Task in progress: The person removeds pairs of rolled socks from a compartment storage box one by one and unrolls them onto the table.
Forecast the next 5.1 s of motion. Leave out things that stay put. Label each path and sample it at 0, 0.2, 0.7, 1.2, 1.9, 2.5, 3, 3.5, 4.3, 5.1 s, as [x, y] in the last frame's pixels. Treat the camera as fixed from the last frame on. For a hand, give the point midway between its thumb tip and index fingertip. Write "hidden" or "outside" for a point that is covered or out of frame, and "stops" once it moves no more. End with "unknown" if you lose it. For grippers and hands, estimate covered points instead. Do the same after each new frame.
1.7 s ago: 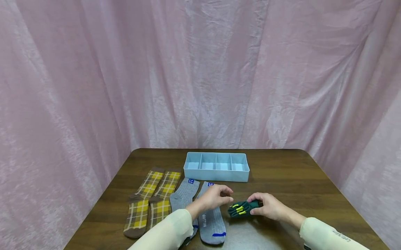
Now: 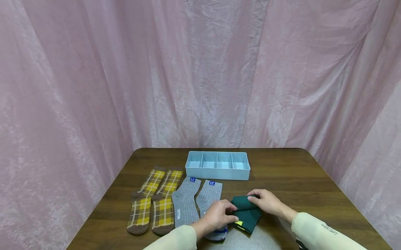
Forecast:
dark green sock with yellow marks: [246, 213] [246, 213] [246, 215] [247, 214] [248, 213] [247, 210] [248, 208] [247, 208] [248, 206] [256, 205]
left hand: [235, 213] [235, 216] [236, 220] [236, 221] [236, 221] [235, 222] [236, 223] [236, 222] [237, 221] [233, 211]
right hand: [245, 197] [245, 196] [243, 199] [242, 197] [240, 192] [243, 185] [245, 185] [244, 185] [244, 186] [272, 195]

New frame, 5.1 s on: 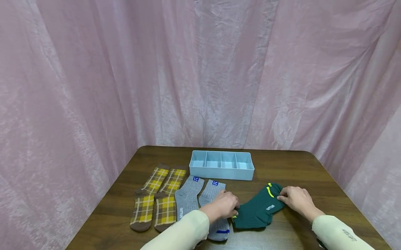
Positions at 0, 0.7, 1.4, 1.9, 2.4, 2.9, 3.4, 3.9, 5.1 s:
dark green sock with yellow marks: [259, 207] [259, 207] [260, 204] [259, 206] [257, 207] [258, 207] [255, 206] [250, 207] [243, 209]
dark green sock with yellow marks: [262, 217] [262, 217] [260, 213] [258, 214] [255, 214] [255, 214] [253, 213] [248, 213] [243, 218]
left hand: [236, 212] [242, 217] [236, 205] [233, 197] [230, 193] [240, 201] [241, 204] [237, 200] [234, 202]
right hand: [276, 197] [275, 199] [278, 205] [279, 213] [278, 221] [275, 210] [270, 219] [262, 223] [243, 220]

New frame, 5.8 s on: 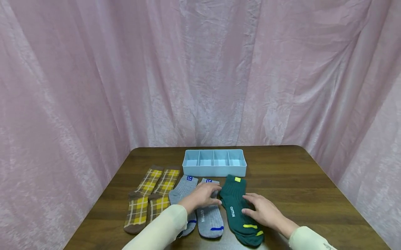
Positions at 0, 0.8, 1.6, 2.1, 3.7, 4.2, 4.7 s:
dark green sock with yellow marks: [236, 206] [236, 206] [239, 206] [240, 205] [267, 204] [264, 203] hidden
left hand: [220, 195] [220, 200] [221, 203] stops
right hand: [240, 203] [241, 197] [245, 196] [247, 198] [269, 193] [259, 206] unknown

